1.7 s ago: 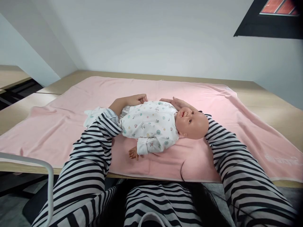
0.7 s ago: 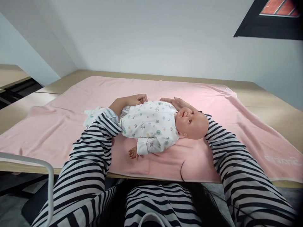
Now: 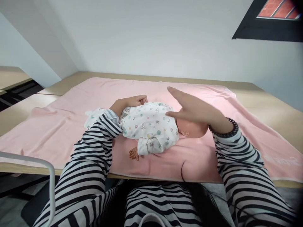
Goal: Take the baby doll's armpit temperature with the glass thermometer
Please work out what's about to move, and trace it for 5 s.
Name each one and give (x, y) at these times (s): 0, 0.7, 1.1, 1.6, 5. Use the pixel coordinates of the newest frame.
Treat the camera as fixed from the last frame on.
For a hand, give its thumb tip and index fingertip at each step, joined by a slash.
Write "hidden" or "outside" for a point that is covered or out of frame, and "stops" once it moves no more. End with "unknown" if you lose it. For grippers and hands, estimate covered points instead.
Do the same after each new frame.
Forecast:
right hand: (168, 114)/(165, 89) (158, 118)/(160, 115) (157, 118)/(156, 119) (159, 146)/(144, 144) (168, 106)/(168, 109)

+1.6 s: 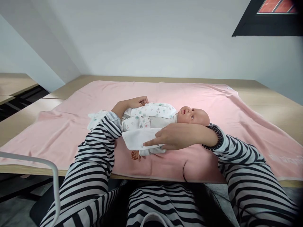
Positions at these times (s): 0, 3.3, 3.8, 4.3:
glass thermometer with blue end: hidden hidden (165, 107) (190, 30)
right hand: (159, 147)/(144, 145) (168, 107)/(168, 110) (170, 106)/(170, 110) (221, 24)/(209, 20)

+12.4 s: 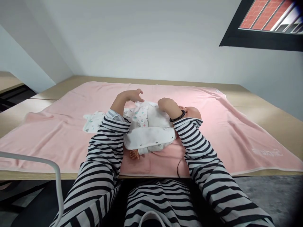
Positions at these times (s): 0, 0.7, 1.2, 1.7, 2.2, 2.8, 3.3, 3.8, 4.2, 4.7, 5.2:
left hand: (144, 103)/(142, 93) (141, 101)/(138, 96) (133, 100)/(133, 99) (130, 107)/(128, 105) (143, 129)/(140, 124) (143, 154)/(148, 130) (133, 137)/(138, 139) (135, 114)/(130, 116) (159, 109)/(160, 114) (164, 117)/(165, 115) (161, 118)/(159, 118)
right hand: (158, 112)/(161, 109) (163, 108)/(160, 108) (164, 107)/(158, 107) (168, 112)/(162, 113) (156, 132)/(157, 126) (161, 146)/(155, 138) (169, 128)/(165, 130) (169, 113)/(170, 118) (169, 114)/(168, 116) (174, 114)/(171, 119) (173, 115)/(171, 119)

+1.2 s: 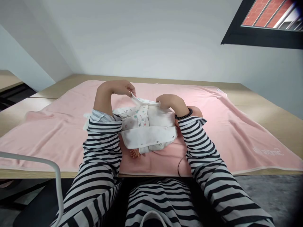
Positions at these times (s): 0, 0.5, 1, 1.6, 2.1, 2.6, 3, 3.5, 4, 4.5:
left hand: (133, 99)/(133, 98) (130, 106)/(128, 104) (143, 128)/(140, 123) (144, 153)/(149, 129) (133, 136)/(139, 138) (135, 112)/(130, 115) (160, 108)/(160, 113) (165, 116)/(166, 114) (161, 117)/(160, 117) (165, 116)/(166, 117)
right hand: (165, 106)/(159, 106) (169, 111)/(162, 112) (156, 131)/(158, 125) (162, 145)/(156, 137) (169, 127)/(166, 129) (170, 112)/(170, 117) (170, 113)/(168, 115) (175, 113)/(172, 118) (173, 114)/(172, 118) (176, 113)/(173, 117)

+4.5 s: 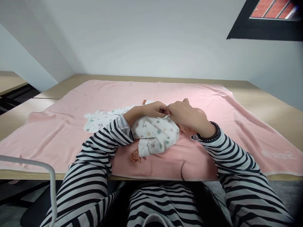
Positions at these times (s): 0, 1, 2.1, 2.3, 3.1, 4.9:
left hand: (166, 117)/(167, 118) (168, 118)/(166, 118) (161, 115)/(160, 115) (159, 113)/(156, 115) (151, 113)/(154, 116) (153, 117)/(156, 116)
right hand: (178, 114)/(175, 118) (176, 113)/(174, 118) (171, 113)/(171, 117) (164, 112)/(164, 116) (158, 114)/(158, 117) (158, 112)/(159, 119)

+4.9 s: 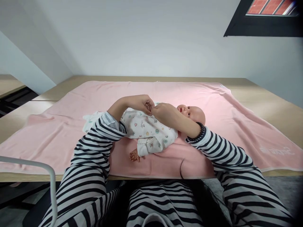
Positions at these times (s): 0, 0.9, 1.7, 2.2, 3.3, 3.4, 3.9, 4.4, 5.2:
left hand: (151, 117)/(154, 115) (151, 115)/(155, 115) (153, 116)/(150, 115) (143, 115)/(135, 115) (138, 113)/(143, 115) (137, 114)/(143, 115) (134, 113)/(141, 116) (137, 115)/(141, 117) (140, 115)/(141, 116)
right hand: (156, 112)/(157, 119) (157, 109)/(154, 112) (158, 112)/(153, 113) (146, 114)/(142, 112) (142, 111)/(139, 112) (141, 111)/(140, 113) (137, 118)/(137, 111) (138, 118)/(138, 110) (135, 123)/(134, 115)

